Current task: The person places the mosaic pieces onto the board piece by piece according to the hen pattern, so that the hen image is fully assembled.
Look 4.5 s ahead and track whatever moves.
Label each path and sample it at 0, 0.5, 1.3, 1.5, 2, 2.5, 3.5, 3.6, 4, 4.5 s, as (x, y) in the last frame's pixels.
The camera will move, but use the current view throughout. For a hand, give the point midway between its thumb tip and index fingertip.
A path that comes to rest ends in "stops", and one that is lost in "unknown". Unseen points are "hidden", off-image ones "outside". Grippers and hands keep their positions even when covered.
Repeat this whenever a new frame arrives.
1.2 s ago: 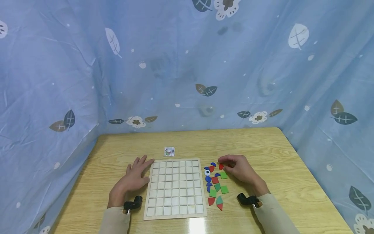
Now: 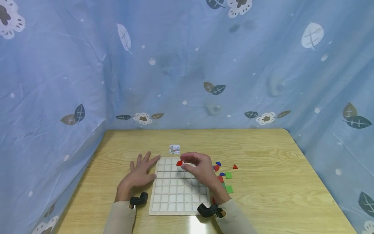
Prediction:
red quarter-circle mosaic piece: (179, 163) (167, 166) stops
right hand: (182, 163) (168, 165) (167, 166) (167, 166) (170, 165) (199, 166) (215, 172) (214, 172) (211, 170) (208, 170)

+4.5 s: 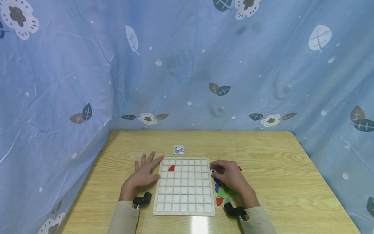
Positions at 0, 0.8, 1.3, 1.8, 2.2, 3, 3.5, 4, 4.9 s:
white round eye piece with dark dot: (213, 172) (214, 171) (214, 170) (205, 169) (185, 171) (171, 174) stops
right hand: (212, 171) (214, 170) (214, 170) (206, 168) (186, 170) (169, 173) (167, 175) (179, 175) (239, 167)

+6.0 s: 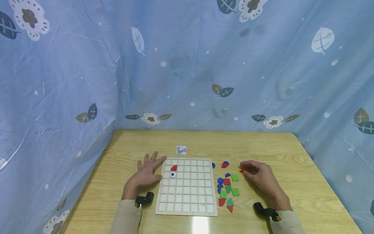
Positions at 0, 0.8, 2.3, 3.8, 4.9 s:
small red triangle mosaic piece: (242, 171) (216, 166) (167, 173) stops
right hand: (244, 170) (217, 166) (165, 174) (174, 175) (242, 179)

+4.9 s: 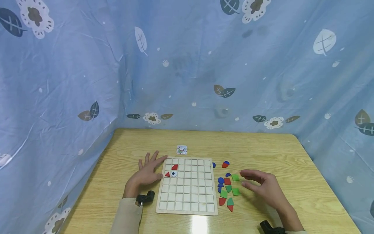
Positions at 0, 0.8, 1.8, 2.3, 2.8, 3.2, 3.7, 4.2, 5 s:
light green square mosaic piece: (236, 177) (235, 177) (235, 177) (222, 176) (199, 177) (183, 179) (173, 181) stops
right hand: (242, 179) (237, 176) (236, 177) (224, 175) (201, 177) (184, 179) (173, 181) stops

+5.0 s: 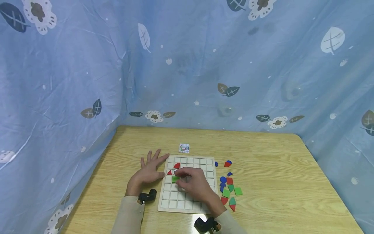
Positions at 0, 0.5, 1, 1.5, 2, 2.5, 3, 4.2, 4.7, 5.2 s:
light green square mosaic piece: (238, 191) (238, 191) (238, 191) (238, 191) (238, 191) (238, 190) (238, 190) (222, 185) (206, 181) (188, 183)
right hand: (176, 179) (206, 181) (240, 183) (244, 184) (241, 188) (240, 190) (241, 190) (225, 184) (208, 180) (190, 182)

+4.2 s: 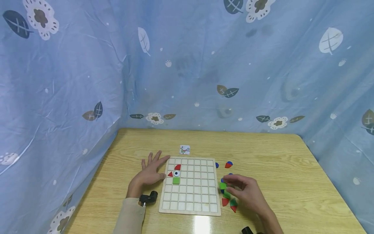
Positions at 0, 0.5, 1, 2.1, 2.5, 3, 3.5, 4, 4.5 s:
light green square mosaic piece: (223, 186) (207, 182) (189, 184) (176, 187) stops
right hand: (226, 185) (209, 181) (191, 183) (176, 188) (175, 189) (175, 188) (178, 189) (210, 192) (238, 202)

